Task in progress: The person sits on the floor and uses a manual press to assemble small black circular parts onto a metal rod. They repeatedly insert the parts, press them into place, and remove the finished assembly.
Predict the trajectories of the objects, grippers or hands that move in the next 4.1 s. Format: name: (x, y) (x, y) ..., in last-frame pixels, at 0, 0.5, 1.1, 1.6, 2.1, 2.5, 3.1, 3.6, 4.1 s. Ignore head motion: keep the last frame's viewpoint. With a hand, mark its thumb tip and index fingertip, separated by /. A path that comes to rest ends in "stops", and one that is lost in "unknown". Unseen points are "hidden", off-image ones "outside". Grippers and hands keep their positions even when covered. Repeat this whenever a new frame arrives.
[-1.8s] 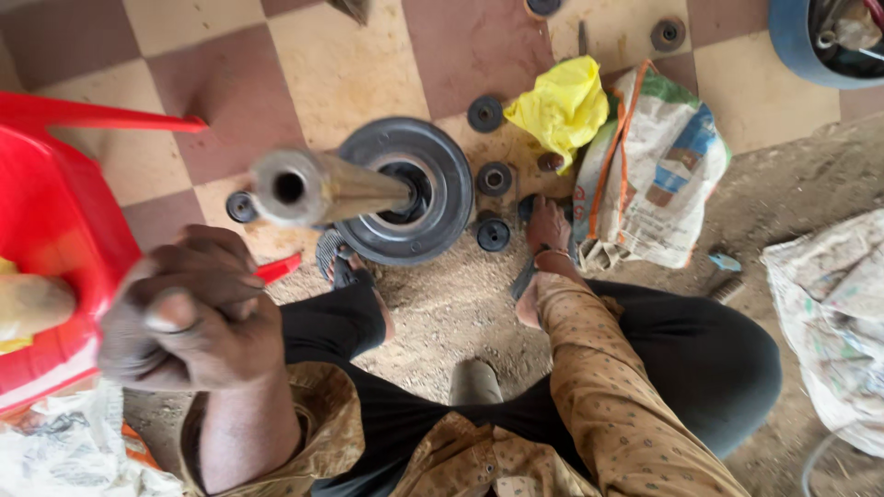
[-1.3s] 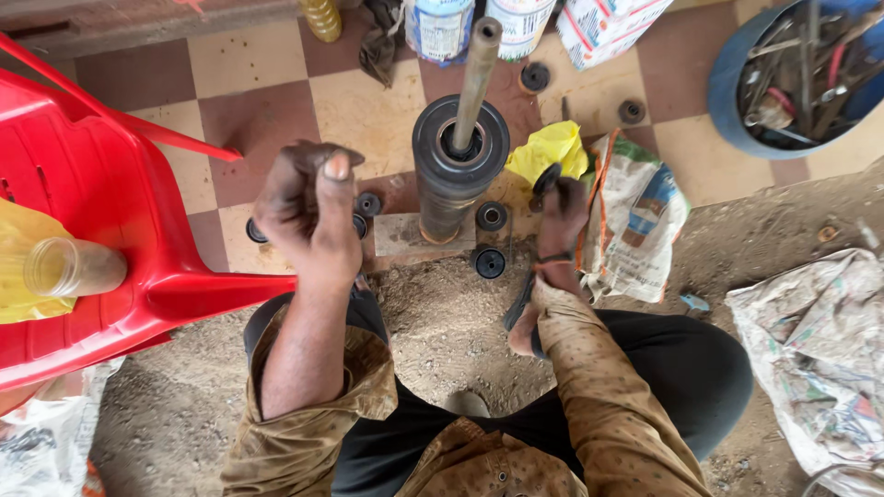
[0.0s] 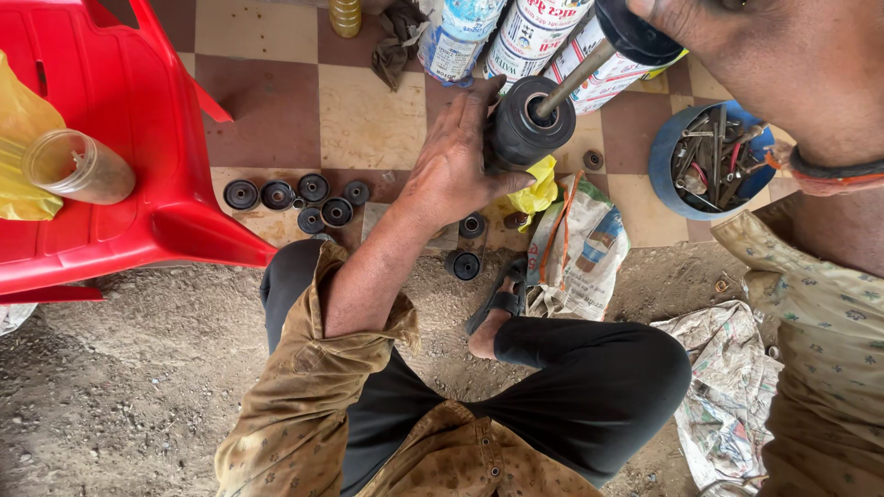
long black pump tube with metal shaft: (497, 159) (493, 154) (481, 184) (481, 184) (489, 181) (506, 171) (520, 180) (511, 149) (545, 199)
flat black impeller disc: (635, 30) (586, 79) (550, 114) (550, 114) (499, 126) (546, 117) (568, 122) (563, 123) (588, 129)
black cylindrical pump bowl: (532, 121) (532, 122) (536, 139) (536, 139) (503, 149) (536, 135) (558, 143) (554, 142) (575, 148)
thin metal strip: hidden hidden hidden hidden hidden hidden (530, 228) (563, 150) (560, 158)
left hand: (528, 187)/(494, 74) (523, 188)/(487, 74) (506, 148)/(473, 76) (416, 105)/(431, 93) (404, 101)/(408, 91) (446, 107)/(431, 78) (512, 118)/(504, 97) (518, 119)/(508, 104) (512, 120)/(509, 95)

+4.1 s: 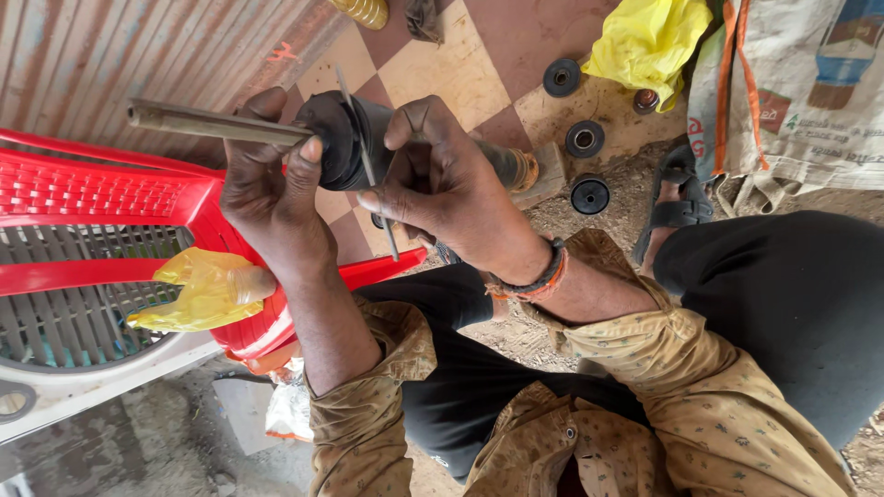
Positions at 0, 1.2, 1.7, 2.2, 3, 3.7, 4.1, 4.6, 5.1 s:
long black pump tube with metal shaft: (477, 159) (462, 146) (466, 137) (471, 136) (467, 137) (468, 137) (470, 136) (506, 132) (480, 132)
flat black impeller disc: (326, 138) (350, 131) (345, 119) (340, 119) (333, 128) (335, 126) (333, 123) (341, 122) (345, 128)
black cylindrical pump bowl: (367, 142) (386, 134) (382, 122) (378, 125) (370, 129) (373, 129) (368, 122) (379, 126) (379, 134)
thin metal strip: (367, 163) (344, 172) (320, 161) (320, 155) (317, 166) (312, 168) (373, 99) (433, 65) (409, 77)
left hand: (321, 143)/(293, 127) (262, 165)/(251, 147) (240, 163)/(226, 146) (227, 167)/(212, 152) (218, 179)/(204, 154) (221, 175)/(205, 154) (221, 170)/(202, 154) (228, 169)/(210, 148) (250, 190)/(236, 164)
right hand: (363, 195)/(396, 151) (364, 214)/(358, 249) (340, 213)/(338, 250) (343, 209)/(337, 243) (339, 211)/(334, 244) (336, 213)/(331, 245) (393, 163)/(370, 179) (442, 99)/(420, 133) (422, 127)/(407, 158)

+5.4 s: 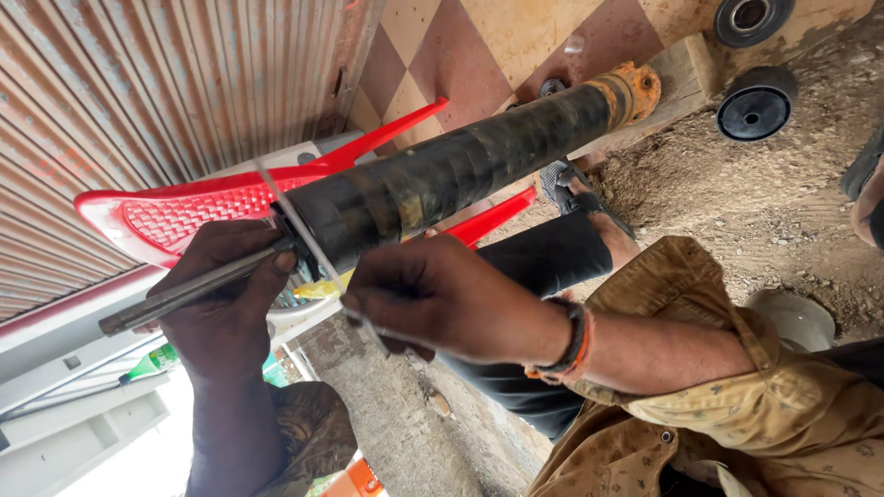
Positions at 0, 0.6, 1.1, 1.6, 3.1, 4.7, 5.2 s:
long black pump tube with metal shaft: (463, 166) (464, 167) (462, 166) (463, 165) (446, 182) (393, 210) (399, 220)
flat black impeller disc: (287, 242) (286, 239) (284, 239) (282, 241) (311, 212) outside (827, 56)
black cylindrical pump bowl: (327, 224) (327, 223) (326, 223) (325, 224) (346, 206) (348, 166) (367, 172)
thin metal strip: (318, 255) (322, 263) (322, 274) (320, 267) hidden hidden hidden
left hand: (287, 254)/(267, 242) (283, 255)/(265, 239) (283, 254)/(263, 236) (280, 259)/(266, 245) (308, 225)/(291, 224) (415, 202)/(314, 154) (441, 212)/(332, 167)
right hand: (353, 307)/(359, 325) (347, 304)/(365, 330) (341, 314)/(354, 338) (343, 308)/(356, 333) (728, 71)/(754, 52) outside (792, 38)/outside

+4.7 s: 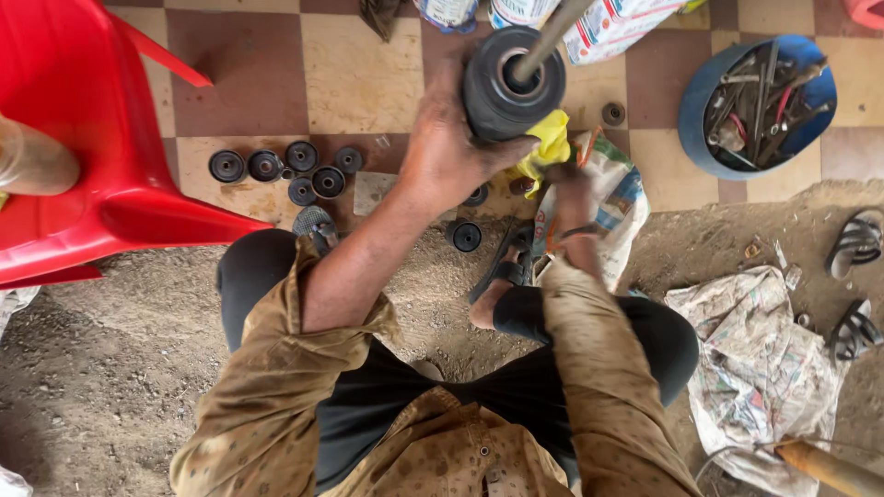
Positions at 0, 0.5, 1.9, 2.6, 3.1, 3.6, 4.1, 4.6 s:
long black pump tube with metal shaft: (483, 138) (493, 148) (436, 153) (438, 144) (438, 143) (442, 151) (447, 156) (441, 143)
flat black impeller disc: (557, 171) (522, 230) hidden hidden hidden hidden hidden hidden
black cylindrical pump bowl: (514, 83) (517, 99) (540, 89) (570, 46) (572, 50) (584, 61) (583, 79) (573, 65)
left hand: (534, 147)/(487, 44) (543, 165)/(489, 67) (542, 127)/(509, 48) (575, 107)/(536, 5) (584, 124)/(541, 6) (586, 134)/(544, 23) (584, 145)/(556, 36) (576, 134)/(557, 32)
right hand: (540, 152)/(538, 149) (518, 215)/(528, 209) (489, 109)/(552, 48) (530, 72)/outside (527, 57)/outside (543, 70)/(595, 28) (546, 88)/(591, 32) (469, 375)/(439, 357)

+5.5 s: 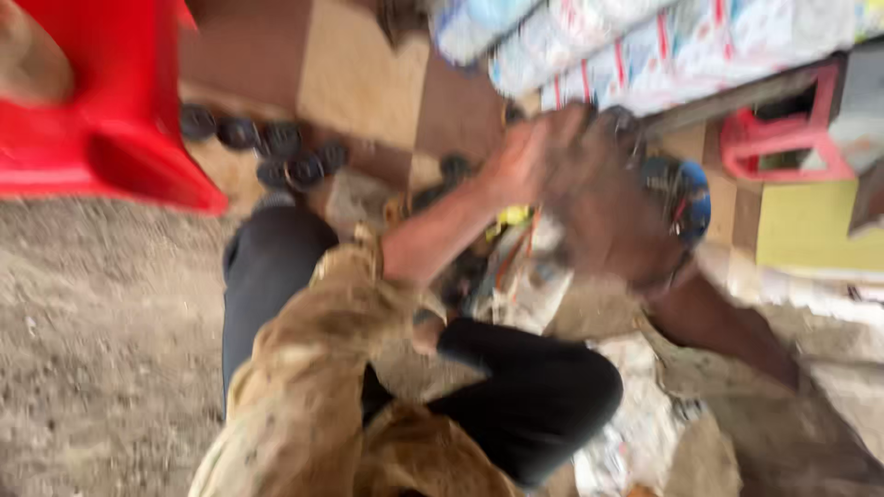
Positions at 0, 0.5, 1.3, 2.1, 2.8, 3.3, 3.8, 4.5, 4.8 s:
long black pump tube with metal shaft: (463, 186) (477, 203) (466, 210) (462, 208) (464, 217) (467, 218) (451, 226) (516, 223) (522, 239)
black cylindrical pump bowl: (610, 135) (595, 171) (601, 172) (598, 185) (588, 190) (596, 199) (581, 201) (829, 173) (865, 275)
left hand: (594, 204)/(595, 121) (585, 215)/(569, 113) (608, 227)/(609, 149) (585, 232)/(583, 161) (576, 240)/(582, 154) (586, 250)/(588, 176) (570, 252)/(567, 161) (557, 263)/(559, 171) (548, 278)/(564, 181)
right hand: (524, 264)/(509, 206) (586, 198)/(635, 140) (431, 433)/(375, 382) (511, 278)/(519, 245) (485, 322)/(534, 274) (412, 405)/(373, 338) (577, 246)/(671, 217) (785, 217)/outside (849, 326)/outside

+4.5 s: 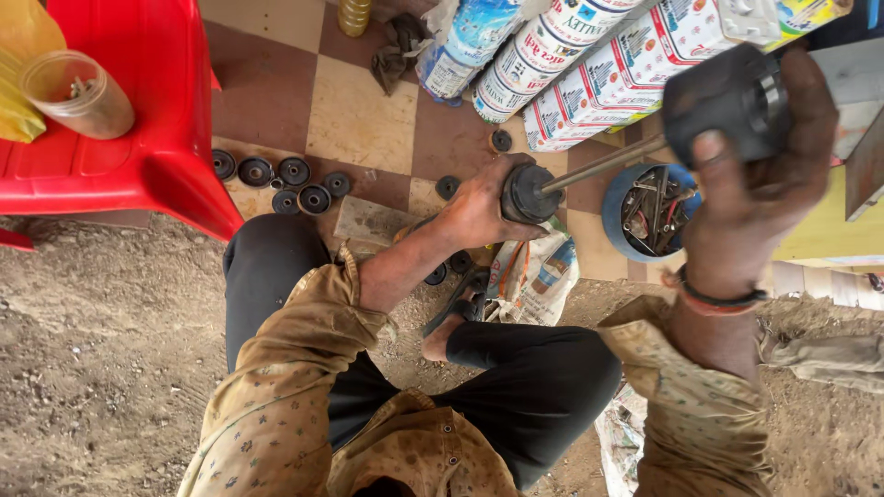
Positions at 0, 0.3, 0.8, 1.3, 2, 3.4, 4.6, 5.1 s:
long black pump tube with metal shaft: (497, 207) (502, 219) (476, 214) (487, 224) (465, 189) (474, 205) (482, 203) (482, 203)
black cylindrical pump bowl: (725, 108) (772, 184) (697, 261) (721, 282) (648, 271) (603, 306) (572, 327) (601, 358)
left hand: (538, 238)/(528, 157) (532, 252)/(532, 163) (527, 212)/(546, 130) (516, 227)/(565, 181) (508, 171)/(481, 112) (514, 192)/(512, 99) (560, 321)/(563, 309) (596, 347)/(599, 336)
right hand: (698, 147)/(795, 88) (764, 224)/(828, 166) (699, 288)/(730, 243) (726, 302)/(743, 266) (657, 295)/(677, 249) (606, 325)/(625, 288) (579, 332)/(584, 310) (618, 359)/(605, 339)

